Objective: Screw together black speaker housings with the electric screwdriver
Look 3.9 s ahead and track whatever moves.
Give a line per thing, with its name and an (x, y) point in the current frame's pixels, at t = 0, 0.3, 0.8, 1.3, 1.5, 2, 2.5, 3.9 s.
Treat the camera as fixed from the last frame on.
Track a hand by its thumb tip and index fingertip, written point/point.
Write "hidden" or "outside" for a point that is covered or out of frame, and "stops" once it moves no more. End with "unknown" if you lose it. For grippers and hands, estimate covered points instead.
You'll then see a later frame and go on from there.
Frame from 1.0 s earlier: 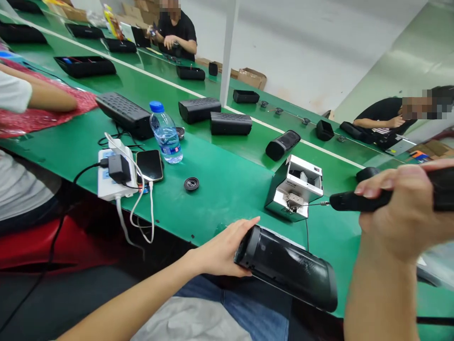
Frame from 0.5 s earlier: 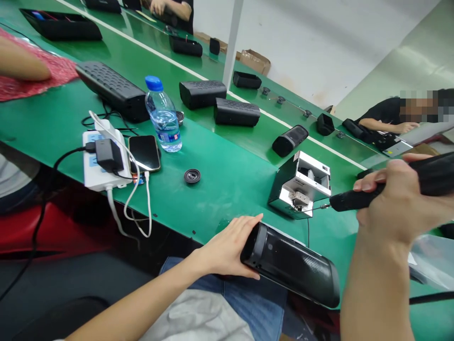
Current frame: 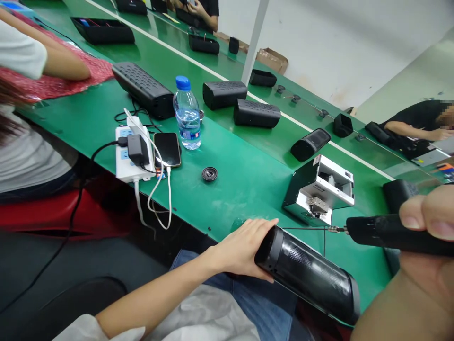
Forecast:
black electric screwdriver: (424, 198) (409, 197) (386, 195) outside outside outside outside hidden
black speaker housing: (309, 275) (305, 272) (288, 262) (303, 270) (306, 272) stops
left hand: (275, 287)/(280, 221) (271, 283)/(279, 223) (256, 258)/(271, 225) (263, 277)/(277, 223) (264, 281)/(279, 222) (265, 282)/(279, 221) (265, 282)/(279, 221) (269, 283)/(280, 225)

